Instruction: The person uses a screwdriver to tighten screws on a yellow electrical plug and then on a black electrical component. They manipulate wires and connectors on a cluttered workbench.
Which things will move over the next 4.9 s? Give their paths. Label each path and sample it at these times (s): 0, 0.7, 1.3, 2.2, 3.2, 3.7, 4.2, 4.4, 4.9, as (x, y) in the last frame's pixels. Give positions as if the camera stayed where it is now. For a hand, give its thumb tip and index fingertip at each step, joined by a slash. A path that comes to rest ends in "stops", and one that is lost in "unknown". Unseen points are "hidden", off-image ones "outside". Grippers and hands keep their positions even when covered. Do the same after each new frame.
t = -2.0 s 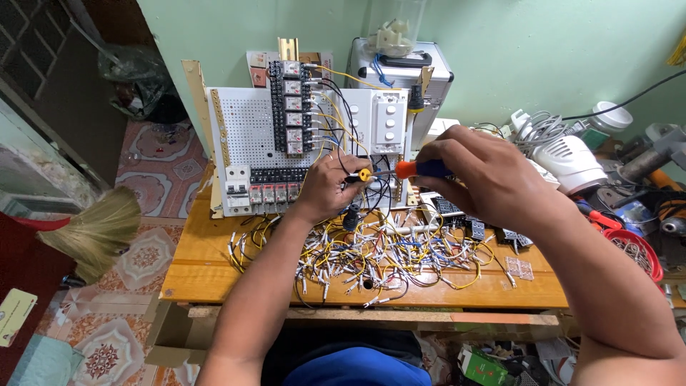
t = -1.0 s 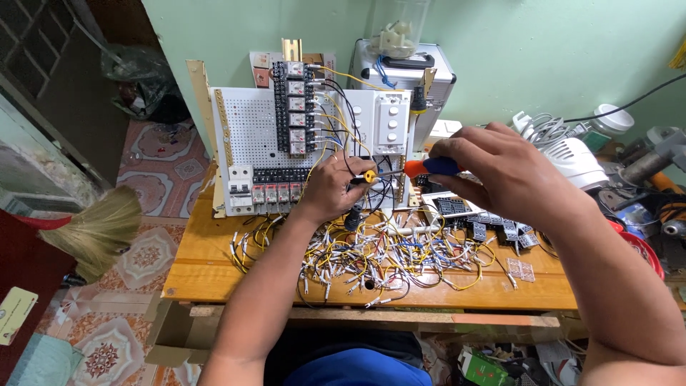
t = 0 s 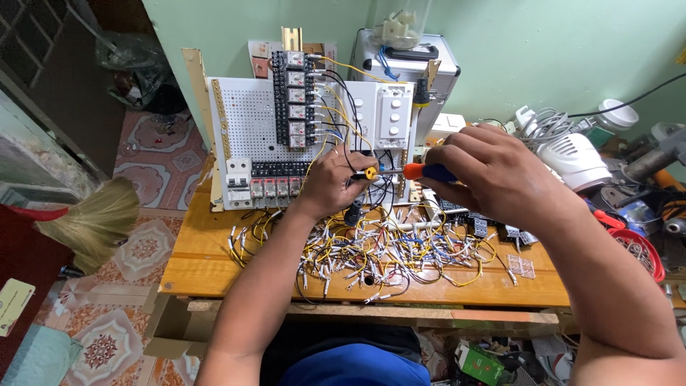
orange and blue screwdriver: (419, 170) (480, 188) (445, 192) (454, 210) (461, 179) (452, 186) (440, 184) (429, 188) (406, 195)
yellow electrical plug: (371, 173) (367, 166) (378, 168) (375, 202) stops
black cylindrical electrical component: hidden hidden hidden (375, 158) (393, 145) (367, 137) (376, 156) (379, 161) (379, 170)
black wire with white ferrules: hidden hidden (402, 175) (421, 205) (426, 179) (415, 183) (407, 186) (402, 186) hidden
left hand: (376, 181)/(377, 162) (374, 176)/(373, 162) (383, 182)/(377, 160) (327, 135)/(329, 120) (390, 128)/(387, 130) (350, 127)/(355, 124) (361, 150)/(377, 135) (395, 185)/(386, 139) (396, 184)/(389, 160)
right hand: (424, 182)/(440, 162) (465, 175)/(486, 171) (412, 187)/(412, 187) (447, 227)/(429, 234) (440, 181)/(434, 180) (427, 189)/(424, 184) (414, 183)/(412, 186) (403, 187)/(404, 193) (383, 198)/(386, 203)

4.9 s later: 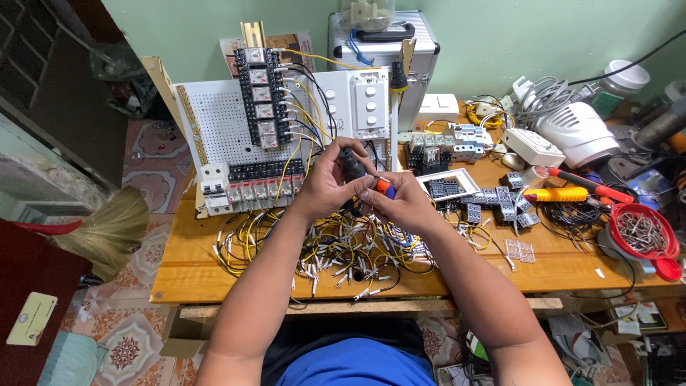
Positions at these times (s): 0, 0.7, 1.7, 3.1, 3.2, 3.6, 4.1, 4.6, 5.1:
orange and blue screwdriver: (384, 189) (442, 152) (368, 159) (367, 165) (367, 165) (367, 159) stops
black cylindrical electrical component: (350, 165) (339, 159) (341, 158) (340, 158) (340, 159) (340, 157) (340, 158) (342, 157) (336, 156)
left hand: (372, 178)/(362, 153) (355, 160)/(352, 148) (342, 164)/(351, 146) (336, 164)/(348, 141) (337, 164)/(349, 141) (338, 164)/(349, 141) (339, 166)/(350, 142) (339, 165)/(350, 142) (343, 162)/(349, 141)
right hand: (360, 194)/(364, 199) (426, 135)/(433, 122) (348, 173)/(376, 148) (366, 170)/(365, 156) (369, 162)/(369, 151) (369, 164)/(361, 139) (369, 165)/(362, 141) (369, 172)/(361, 148) (371, 159)/(371, 136)

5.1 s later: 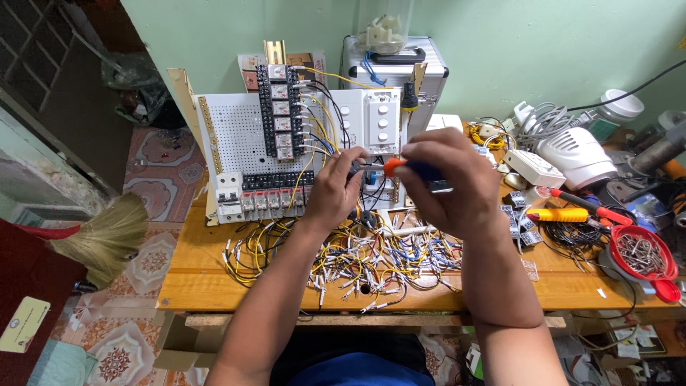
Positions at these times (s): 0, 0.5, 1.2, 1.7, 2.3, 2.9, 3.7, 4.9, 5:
orange and blue screwdriver: (400, 167) (433, 147) (386, 152) (388, 156) (381, 158) (381, 161) (380, 165) (381, 157) (380, 156)
black cylindrical electrical component: (355, 166) (338, 161) (336, 156) (331, 167) (323, 167) (322, 171) (320, 170) stops
black wire with white ferrules: hidden (376, 159) (363, 163) (366, 167) (358, 165) (354, 164) (353, 162) stops
left hand: (359, 172)/(367, 152) (360, 164)/(354, 145) (359, 162)/(346, 140) (355, 161)/(354, 161) (347, 153)/(348, 155) (346, 152)/(350, 156) (340, 149)/(344, 156) (334, 148)/(338, 148) (343, 155)/(347, 149)
right hand: (400, 167)/(403, 145) (421, 129)/(409, 123) (358, 156)/(362, 156) (364, 168)/(369, 166) (357, 167)/(360, 159) (355, 158)/(355, 163) (355, 159)/(352, 158) stops

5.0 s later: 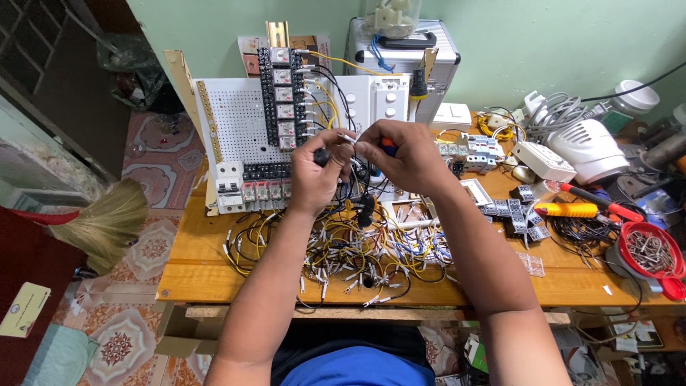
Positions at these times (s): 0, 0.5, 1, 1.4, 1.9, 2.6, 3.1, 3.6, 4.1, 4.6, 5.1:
orange and blue screwdriver: (388, 147) (381, 155) (381, 155) (403, 146) (395, 156) (392, 155) (398, 151) (398, 153) (426, 150) hidden hidden
black cylindrical electrical component: (320, 157) (319, 163) (319, 160) (333, 150) (339, 150) (343, 155) (348, 151) (350, 154) (341, 151) (331, 142) (328, 140)
black wire with white ferrules: (357, 148) (352, 157) (352, 154) (366, 148) (363, 157) (364, 160) (368, 156) (369, 159) (378, 158) (369, 154) (366, 151)
left hand: (349, 144)/(353, 139) (347, 145)/(351, 150) (347, 147)/(349, 148) (358, 154)/(348, 118) (363, 156)/(352, 133) (367, 159)/(364, 137) (360, 156)/(368, 134) (366, 161)/(367, 153) (358, 156)/(357, 150) (346, 144)/(345, 138) (341, 140)/(341, 135)
right hand: (361, 144)/(362, 148) (359, 154)/(362, 158) (354, 157)/(358, 157) (368, 148)/(368, 149) (365, 157)/(369, 164) (366, 159)/(370, 165) (373, 154)/(376, 160) (374, 157)/(378, 165) (383, 152)/(396, 154) (386, 245)/(373, 233) (373, 278)/(380, 270)

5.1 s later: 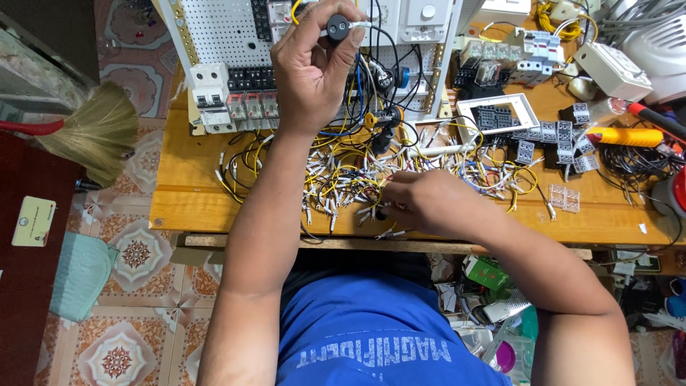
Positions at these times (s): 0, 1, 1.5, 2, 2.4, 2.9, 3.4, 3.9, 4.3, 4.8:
orange and blue screwdriver: hidden hidden hidden hidden hidden (510, 114) (505, 106) (500, 98) hidden hidden
black wire with white ferrules: (393, 48) (394, 51) (397, 54) (398, 52) (398, 54) (400, 54) stops
black wire with white ferrules: hidden hidden hidden hidden (362, 167) (461, 97) (460, 89) (456, 91) (453, 133) hidden
left hand: (357, 28)/(358, 21) (361, 37)/(362, 19) (361, 34)/(364, 25) (361, 31)/(363, 25) (362, 30)/(364, 22) (365, 33)/(364, 28) (368, 35)/(367, 29) stops
right hand: (385, 211)/(394, 203) (342, 185)/(343, 181) (311, 238)/(305, 240) (315, 228)/(318, 227) (372, 172)/(366, 174) (463, 105)/(464, 89) (467, 89)/(460, 77) (459, 82)/(454, 82) (456, 139)/(458, 142) (439, 176)/(436, 171)

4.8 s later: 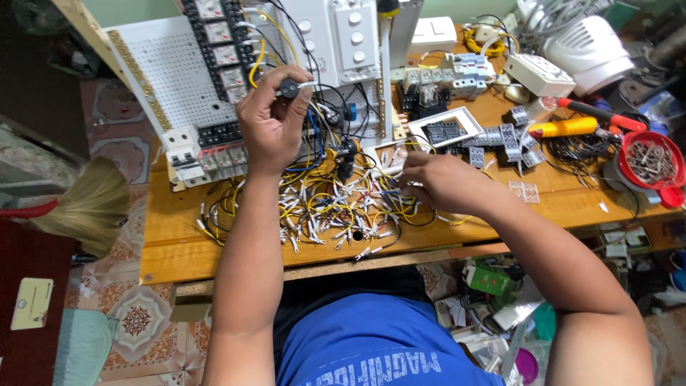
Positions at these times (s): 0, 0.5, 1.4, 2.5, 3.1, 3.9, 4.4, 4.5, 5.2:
black cylindrical electrical component: (288, 88) (300, 93) (310, 105) (310, 106) (319, 110) stops
short black jumper wire: (403, 180) (407, 148) (359, 74) (365, 75) (369, 76) (358, 78) (350, 79) stops
left hand: (308, 89)/(307, 83) (318, 98)/(316, 90) (327, 112)/(328, 102) (328, 112)/(327, 101) (334, 112)/(336, 103) (333, 115)/(336, 103) (336, 119)/(335, 97) stops
right hand: (405, 192)/(402, 188) (411, 162)/(417, 160) (346, 110)/(348, 108) (342, 115)/(333, 109) (347, 116)/(343, 112) (342, 113)/(342, 107) (345, 107)/(345, 104) (345, 109)/(344, 106) (347, 113)/(348, 110)

